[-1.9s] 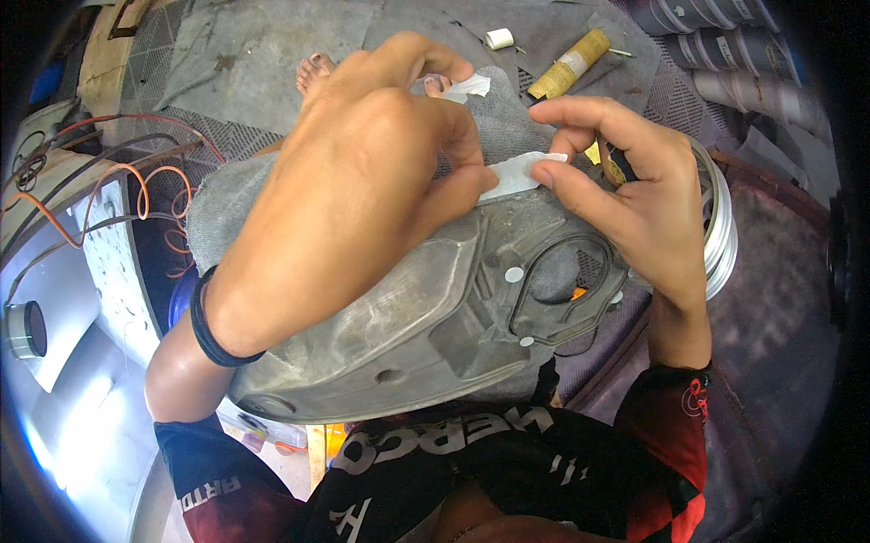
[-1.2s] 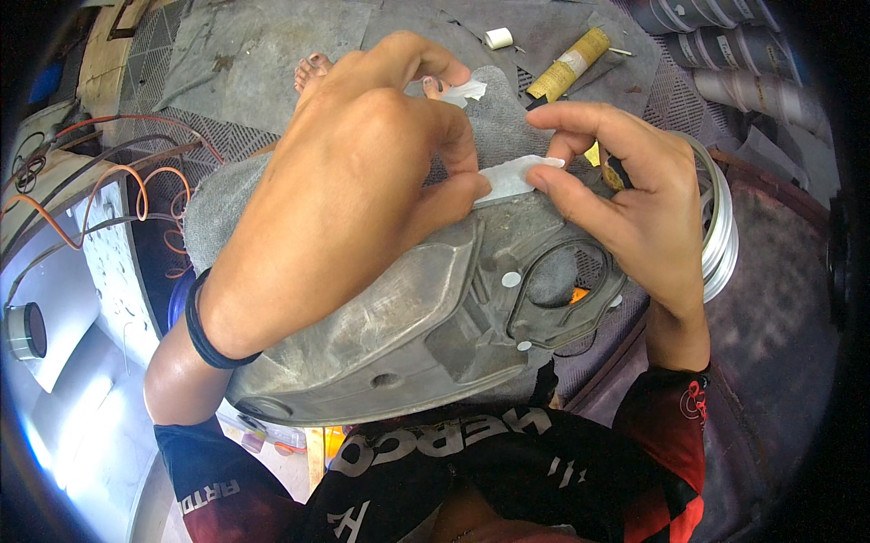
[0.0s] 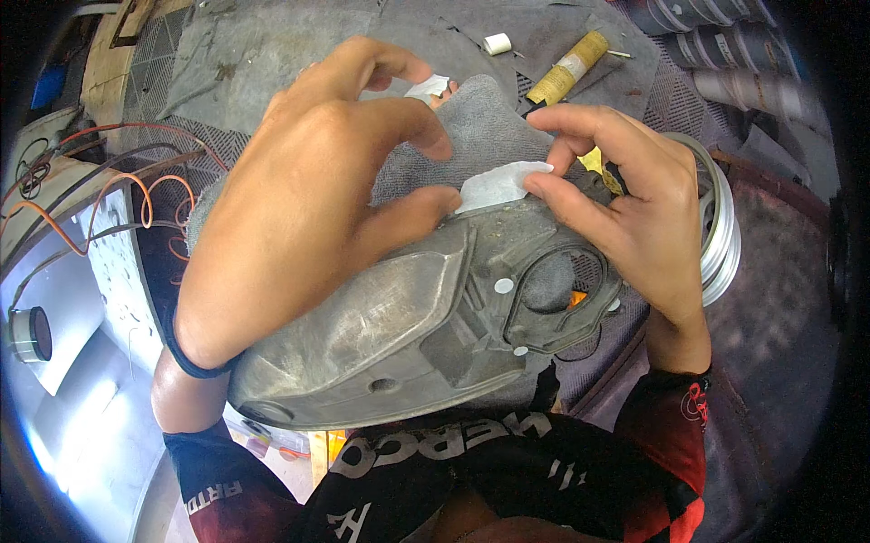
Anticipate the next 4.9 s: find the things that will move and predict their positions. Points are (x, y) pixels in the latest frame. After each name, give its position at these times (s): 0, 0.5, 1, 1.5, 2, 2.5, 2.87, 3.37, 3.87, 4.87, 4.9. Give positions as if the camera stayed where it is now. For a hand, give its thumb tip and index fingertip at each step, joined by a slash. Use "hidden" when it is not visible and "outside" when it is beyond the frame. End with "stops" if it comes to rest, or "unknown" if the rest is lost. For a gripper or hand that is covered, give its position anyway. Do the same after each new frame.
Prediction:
grey metal engine cover: (416, 320) (412, 312) (343, 343) (343, 343) (343, 343) (343, 343) (343, 343) (343, 343) (337, 342) stops
wide white masking tape piece: (430, 88) (435, 118) (591, 144) (448, 356) (359, 411) (255, 318) (193, 240) (240, 232) (217, 217) (204, 211) (206, 213)
small white masking tape piece: hidden hidden hidden hidden hidden (145, 311) (210, 303) (229, 292) (223, 301) (213, 299) (216, 298)
small black and yellow blade: (612, 176) (617, 218) (620, 278) (614, 361) (487, 342) (312, 298) (215, 264) (266, 239) (260, 244) (250, 258) (252, 259)
left hand: (421, 192)/(422, 145) (461, 192)/(455, 121) (545, 195)/outside (315, 422)/(190, 350) (336, 404)/(314, 409) (179, 278)/(185, 261) (225, 285)/(237, 262) (250, 285)/(255, 262) (248, 294)/(249, 267) (242, 301)/(240, 282) (244, 300)/(242, 283)
right hand: (541, 179)/(538, 120) (629, 161)/(638, 102) (678, 212)/(700, 165) (497, 371)/(507, 343) (363, 400)/(361, 400) (224, 330)/(201, 355) (214, 249)/(179, 239) (257, 251)/(231, 222) (251, 274)/(211, 197) (244, 282)/(202, 194) (246, 282)/(204, 195)

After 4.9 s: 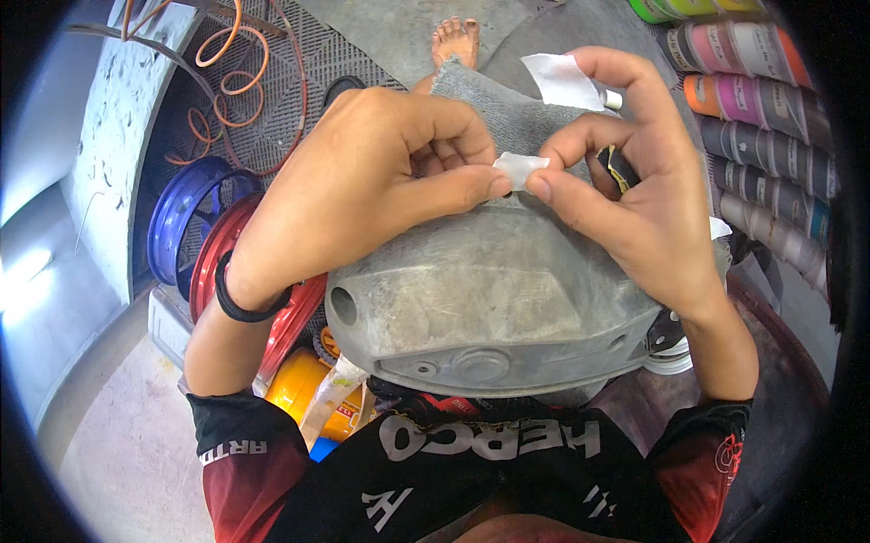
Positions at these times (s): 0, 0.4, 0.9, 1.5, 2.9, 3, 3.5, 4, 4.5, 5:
grey metal engine cover: (518, 289) (517, 293) (515, 294) (514, 295) (596, 281) stops
wide white masking tape piece: (563, 80) (552, 89) (547, 89) (545, 90) (772, 221) (760, 236) (744, 250) (734, 250) (733, 247) (719, 248)
small white masking tape piece: (518, 170) (518, 175) (516, 175) (514, 177) (553, 190) stops
small black and yellow blade: (617, 167) (605, 168) (600, 168) (596, 170) hidden hidden hidden (737, 268) (740, 272) (728, 268)
left hand: (490, 195)/(473, 173) (490, 187)/(468, 178) (488, 189)/(463, 181) (487, 191)/(463, 181) (545, 128)/(519, 94) (647, 160)/(628, 130) (737, 250)/(729, 227) (729, 237)/(720, 227) (721, 234)/(712, 225) (710, 234)/(702, 216)
right hand: (541, 176)/(558, 61) (531, 183)/(550, 68) (532, 181)/(546, 70) (534, 185)/(546, 74) (771, 231)/(772, 209) (757, 247)/(759, 225) (735, 257)/(748, 232) (723, 254)/(740, 226) (728, 253)/(731, 246) (711, 256)/(725, 228)

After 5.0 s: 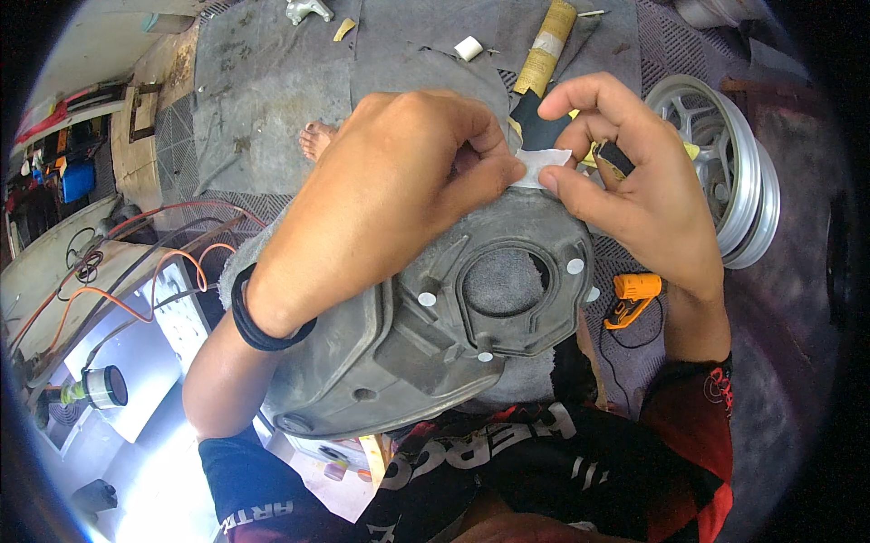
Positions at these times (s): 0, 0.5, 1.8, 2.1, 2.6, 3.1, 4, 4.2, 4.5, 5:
grey metal engine cover: (391, 333) (392, 334) (391, 332) (390, 331) (393, 332) (369, 398) (369, 398) (369, 398) (377, 358) (378, 341)
small black and yellow blade: (613, 159) (620, 158) (601, 169) (600, 168) (651, 159) (592, 270) (526, 414) (572, 283) (554, 174) (540, 165)
left hand: (497, 170)/(469, 161) (500, 169)/(478, 158) (502, 168)/(477, 151) (501, 169)/(474, 154) (531, 182)/(501, 161) (548, 282)/(541, 220) (513, 411)/(486, 382) (496, 408)/(469, 387) (416, 418)/(387, 419) (413, 409)/(387, 413)
right hand: (559, 175)/(549, 114) (560, 175)/(550, 111) (554, 173)/(540, 109) (551, 174)/(540, 109) (653, 151)/(622, 109) (589, 292)/(609, 224) (512, 430)/(518, 422) (562, 295)/(575, 261) (572, 180)/(561, 151) (554, 162)/(537, 150)

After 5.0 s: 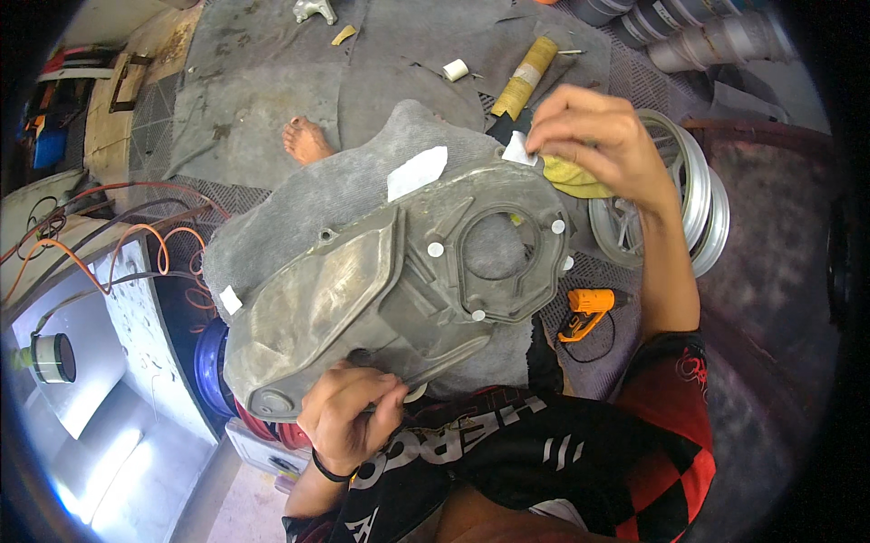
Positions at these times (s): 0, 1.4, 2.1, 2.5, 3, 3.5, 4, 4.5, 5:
left hand: (405, 380)/(383, 379) (395, 382)/(376, 381) (394, 385)/(375, 384) (394, 388)/(374, 386) (396, 396)/(374, 392) stops
right hand: (544, 152)/(532, 141) (546, 153)/(534, 137) (542, 167)/(538, 150) (550, 167)/(545, 151) (545, 174)/(542, 157) (550, 165)/(544, 150) (557, 160)/(552, 142) (558, 165)/(554, 148) (547, 163)/(544, 139)

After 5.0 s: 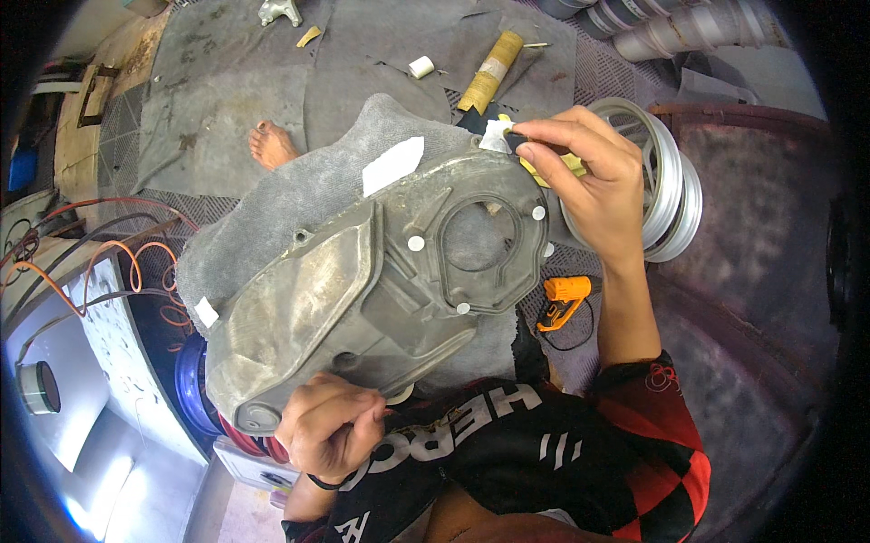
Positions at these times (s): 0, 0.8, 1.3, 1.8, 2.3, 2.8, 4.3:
small black and yellow blade: (515, 140) (516, 152) (525, 134) (542, 145) (501, 141) (497, 142) (501, 151)
left hand: (382, 398)/(358, 398) (388, 405)/(361, 401) (389, 404)/(363, 402) (383, 404)/(356, 402) (372, 397)/(349, 399) (365, 396)/(342, 398) (367, 395)/(340, 397)
right hand: (525, 151)/(521, 128) (531, 158)/(525, 138) (534, 151)/(527, 130) (549, 154)/(544, 130) (518, 154)/(517, 139) (509, 149)/(508, 129) (523, 155)/(513, 135)

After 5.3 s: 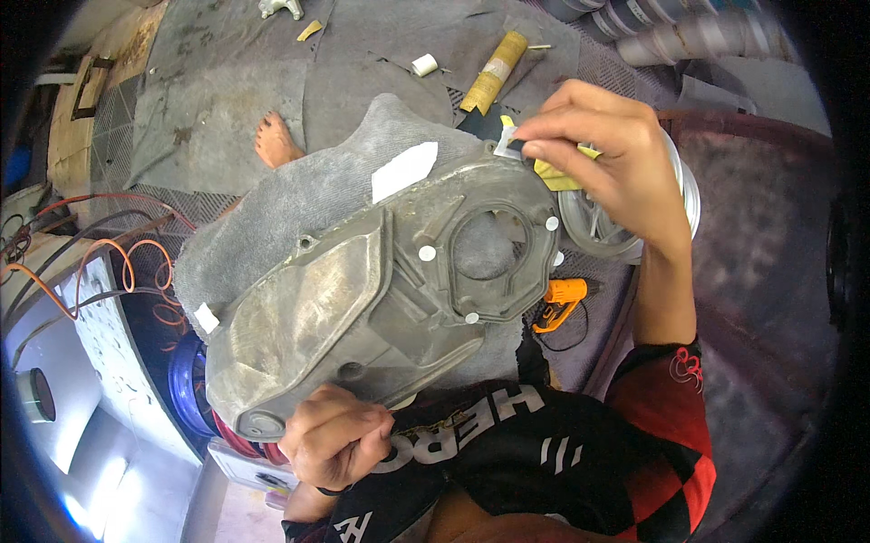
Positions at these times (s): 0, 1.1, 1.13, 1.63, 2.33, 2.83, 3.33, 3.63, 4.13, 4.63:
small black and yellow blade: (517, 145) (513, 146) (518, 136) (519, 142) (502, 154) (519, 142) (505, 144) (528, 128) (513, 140) (516, 131)
right hand: (526, 153)/(523, 133) (529, 145)/(518, 133) (528, 145)/(519, 134) (531, 137)/(520, 126) (527, 148)/(510, 133) (535, 143)/(528, 124) (528, 139)/(520, 125) (536, 139)/(532, 123) (529, 141)/(526, 125) (532, 132)/(521, 116)

